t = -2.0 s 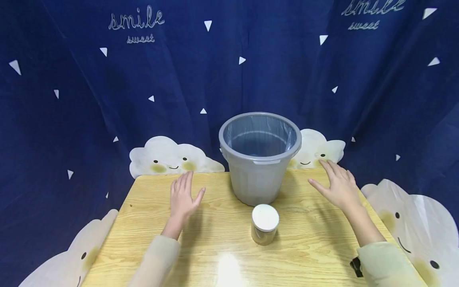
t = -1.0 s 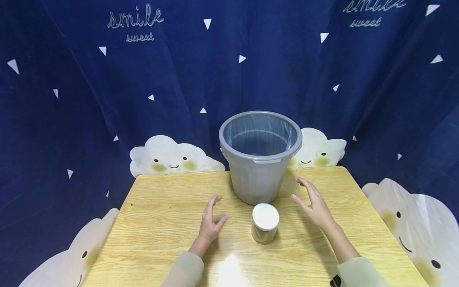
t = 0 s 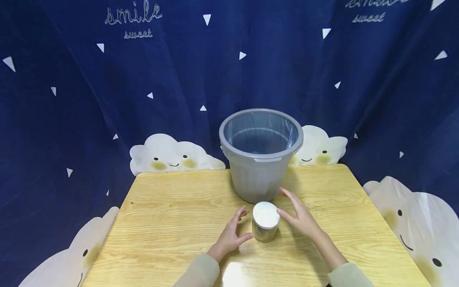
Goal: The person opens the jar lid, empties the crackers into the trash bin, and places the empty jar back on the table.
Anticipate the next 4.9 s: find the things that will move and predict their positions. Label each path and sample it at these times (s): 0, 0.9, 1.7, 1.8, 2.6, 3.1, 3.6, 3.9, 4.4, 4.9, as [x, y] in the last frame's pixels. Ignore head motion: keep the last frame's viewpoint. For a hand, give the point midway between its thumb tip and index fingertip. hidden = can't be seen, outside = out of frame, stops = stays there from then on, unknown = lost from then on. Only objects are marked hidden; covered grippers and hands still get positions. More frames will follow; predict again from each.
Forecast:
left hand: [251, 220] [259, 221] [263, 220] stops
right hand: [281, 199] [268, 211] [266, 216] stops

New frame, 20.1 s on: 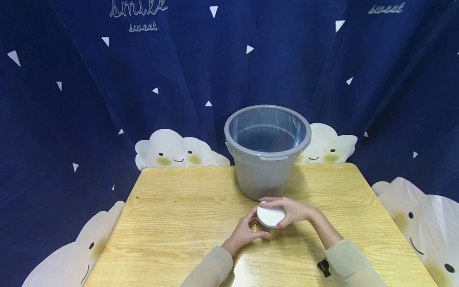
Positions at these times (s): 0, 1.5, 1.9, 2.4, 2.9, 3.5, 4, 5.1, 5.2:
white round jar lid: [271, 214] [270, 213] [270, 213] [270, 212] [270, 213] [270, 212] [271, 212] [281, 204] [283, 202]
right hand: [270, 216] [270, 204] [269, 207] [267, 211] [267, 211] [268, 211] [267, 212] [279, 204] [282, 202]

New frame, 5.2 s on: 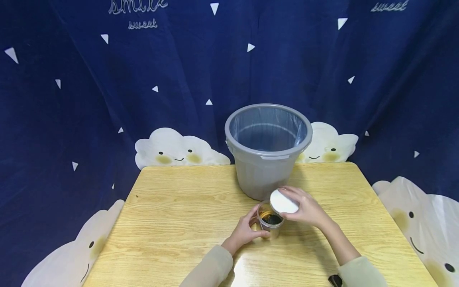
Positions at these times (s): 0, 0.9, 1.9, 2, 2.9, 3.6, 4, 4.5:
white round jar lid: [284, 202] [308, 192] [327, 197] [329, 197] [328, 211] [328, 215] stops
right hand: [282, 202] [305, 192] [325, 195] [326, 196] [326, 208] [325, 213] stops

